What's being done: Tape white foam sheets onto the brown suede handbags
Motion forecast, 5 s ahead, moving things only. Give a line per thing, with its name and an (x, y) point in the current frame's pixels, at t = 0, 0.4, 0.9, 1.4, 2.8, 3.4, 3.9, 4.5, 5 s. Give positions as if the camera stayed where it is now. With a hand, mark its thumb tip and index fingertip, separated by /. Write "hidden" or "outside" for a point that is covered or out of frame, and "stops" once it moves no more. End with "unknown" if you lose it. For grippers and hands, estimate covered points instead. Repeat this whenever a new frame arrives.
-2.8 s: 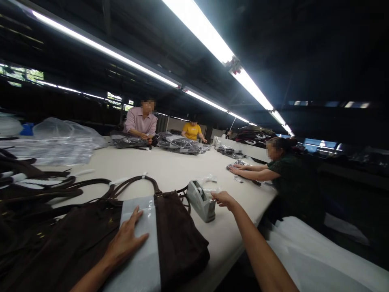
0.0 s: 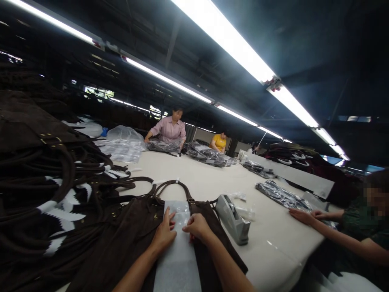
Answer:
brown suede handbag with white foam band: (170, 250) (169, 235) (173, 229) (171, 237) (169, 256) (170, 251) (168, 255) (176, 259) (172, 251)
piece of clear tape: hidden (243, 209) (242, 209) (251, 238) (172, 218) hidden hidden hidden hidden
left hand: (175, 234)/(170, 207) (178, 230)/(169, 206) (179, 229)/(170, 205) (179, 231)/(170, 207) (171, 225)/(160, 208) (171, 222)/(160, 207) (169, 233)/(166, 214) (142, 252)/(149, 227) (115, 269)/(99, 247)
right hand: (186, 226)/(190, 223) (246, 209)/(247, 215) (244, 212)/(246, 215) (253, 241)/(254, 248) unknown

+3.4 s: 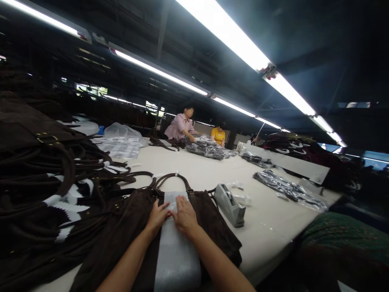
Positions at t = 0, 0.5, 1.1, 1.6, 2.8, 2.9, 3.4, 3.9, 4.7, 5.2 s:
brown suede handbag with white foam band: (170, 235) (168, 238) (176, 240) (171, 234) (168, 240) (169, 242) (171, 240) (175, 241) (173, 235) (173, 200)
left hand: (170, 210)/(159, 197) (169, 220)/(165, 203) (144, 236)/(149, 215) (120, 251)/(103, 234) (142, 217)/(145, 199) (142, 218)/(143, 199) (139, 222)/(135, 205) outside/(124, 261) unknown
right hand: (173, 212)/(176, 202) (174, 230)/(181, 214) (201, 255)/(199, 239) (214, 236)/(220, 229) (198, 206)/(200, 199) (196, 209)/(201, 198) (203, 213)/(211, 205) (215, 244)/(213, 230) (237, 259)/(219, 234) (208, 221)/(199, 210)

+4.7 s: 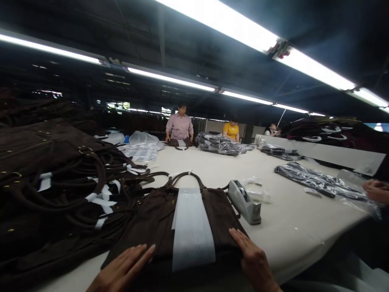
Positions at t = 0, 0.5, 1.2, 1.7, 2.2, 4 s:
brown suede handbag with white foam band: (185, 227) (185, 195) (183, 192) (184, 193) (184, 186) (186, 237)
right hand: (250, 254)/(229, 228) (221, 215)/(211, 204) (206, 218)/(195, 197) (206, 211)/(194, 201) (207, 202)/(198, 192) (208, 259)/(202, 253)

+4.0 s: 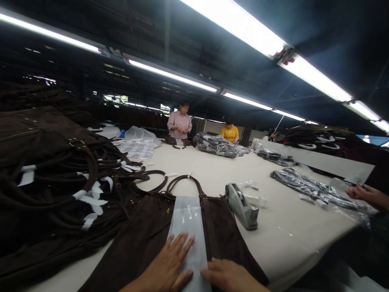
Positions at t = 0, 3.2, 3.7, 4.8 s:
brown suede handbag with white foam band: (181, 243) (180, 234) (176, 252) (170, 250)
piece of clear tape: hidden (256, 217) (191, 208) (183, 221)
left hand: (192, 273)/(195, 239) (181, 257)/(185, 232) (182, 261)/(186, 229) (179, 261)/(184, 230)
right hand: (203, 267)/(197, 261) (261, 219)/(261, 226) (194, 200)/(194, 204) (179, 219)/(182, 215)

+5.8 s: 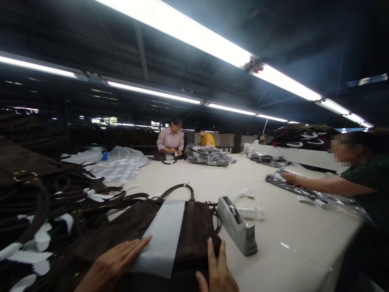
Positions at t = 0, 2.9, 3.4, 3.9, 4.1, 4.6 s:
brown suede handbag with white foam band: (158, 235) (168, 179) stops
right hand: (198, 264)/(206, 233) (154, 192)/(157, 193) (134, 252)/(139, 242) outside outside unknown

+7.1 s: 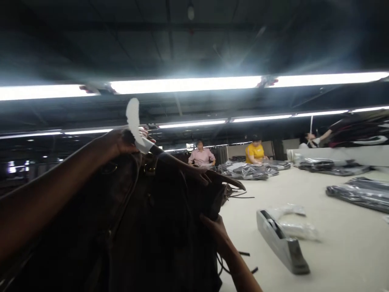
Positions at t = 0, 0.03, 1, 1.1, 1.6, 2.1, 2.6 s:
brown suede handbag: (155, 223) (158, 222) outside outside outside outside (215, 280)
right hand: (202, 216)/(199, 212) (207, 215)/(203, 212) (267, 286)/(263, 267) outside/(265, 276) outside outside (270, 269)/(275, 278)

